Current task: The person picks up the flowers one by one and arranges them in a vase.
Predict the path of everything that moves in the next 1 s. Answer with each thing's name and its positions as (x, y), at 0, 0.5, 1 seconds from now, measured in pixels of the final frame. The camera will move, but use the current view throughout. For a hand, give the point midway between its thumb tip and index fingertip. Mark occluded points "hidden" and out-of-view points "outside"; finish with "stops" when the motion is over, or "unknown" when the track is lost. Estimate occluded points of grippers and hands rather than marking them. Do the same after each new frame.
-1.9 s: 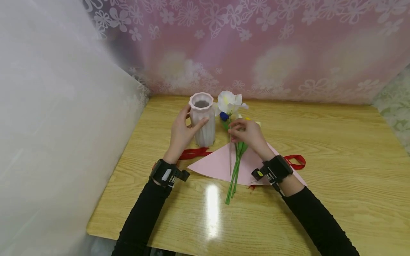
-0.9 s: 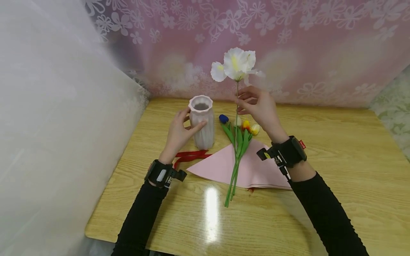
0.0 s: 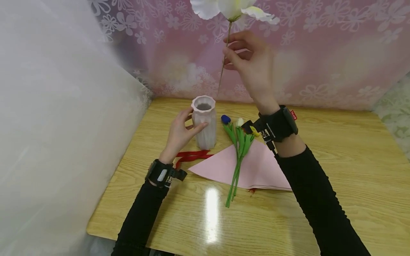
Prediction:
white iris flower: (231, 17) (219, 40) (214, 65)
right hand: (226, 47) (214, 65) (214, 86)

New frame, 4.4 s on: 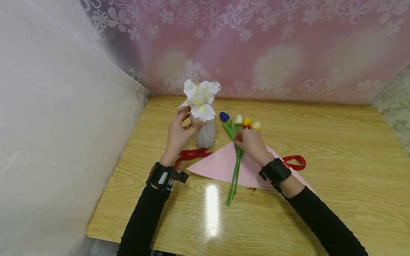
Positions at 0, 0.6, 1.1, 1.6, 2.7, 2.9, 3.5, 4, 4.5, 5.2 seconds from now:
blue tulip: (230, 130) (231, 130) (229, 131) (224, 132) (234, 117) (236, 113) (246, 98) (266, 74) (286, 44) (257, 38)
right hand: (237, 141) (236, 145) (237, 144) (234, 143) (240, 131) (241, 128) (247, 113) (260, 89) (272, 62) (247, 54)

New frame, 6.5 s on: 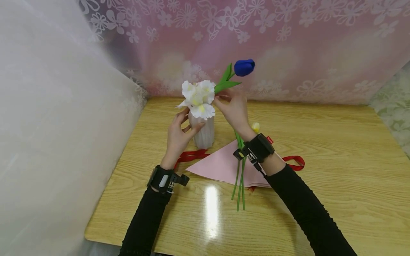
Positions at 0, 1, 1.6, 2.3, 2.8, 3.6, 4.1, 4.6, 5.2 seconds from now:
right hand: (215, 95) (215, 95) (216, 100) (235, 106) (242, 118) (249, 144) (248, 155) (247, 161) (247, 156)

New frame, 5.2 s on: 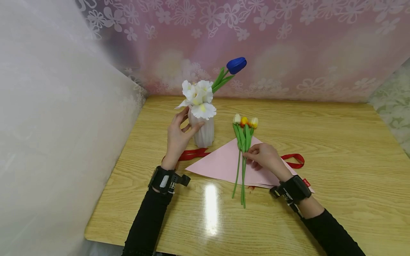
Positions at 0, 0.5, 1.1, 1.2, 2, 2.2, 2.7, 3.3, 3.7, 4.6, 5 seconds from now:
pale yellow tulip: (249, 140) (250, 134) (250, 127) (251, 126) (257, 107) (260, 97) (253, 74) (259, 44) (261, 33) (230, 65) (226, 83)
right hand: (247, 155) (250, 149) (251, 145) (251, 145) (255, 130) (255, 121) (244, 98) (241, 70) (241, 57) (220, 87) (215, 98)

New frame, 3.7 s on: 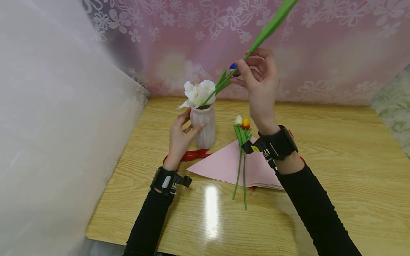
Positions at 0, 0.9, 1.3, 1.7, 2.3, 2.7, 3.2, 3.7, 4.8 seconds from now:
pale yellow tulip: (264, 36) (233, 67) (229, 85) (228, 91) (221, 88) stops
right hand: (244, 60) (222, 88) (217, 99) (220, 100) (218, 98) (219, 101) (233, 102) (243, 118) (249, 152)

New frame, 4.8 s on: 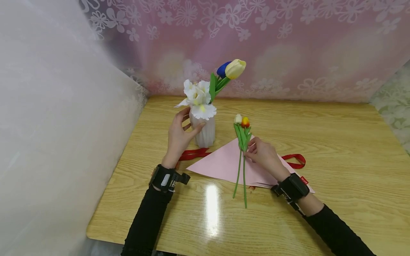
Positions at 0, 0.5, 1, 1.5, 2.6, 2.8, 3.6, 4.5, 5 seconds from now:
orange-yellow tulip: (245, 139) (245, 140) (247, 140) (250, 133) (256, 113) (256, 107) (230, 105) (272, 50) (233, 71)
right hand: (249, 151) (248, 151) (251, 151) (255, 146) (257, 123) (256, 119) (228, 114) (258, 61) (228, 79)

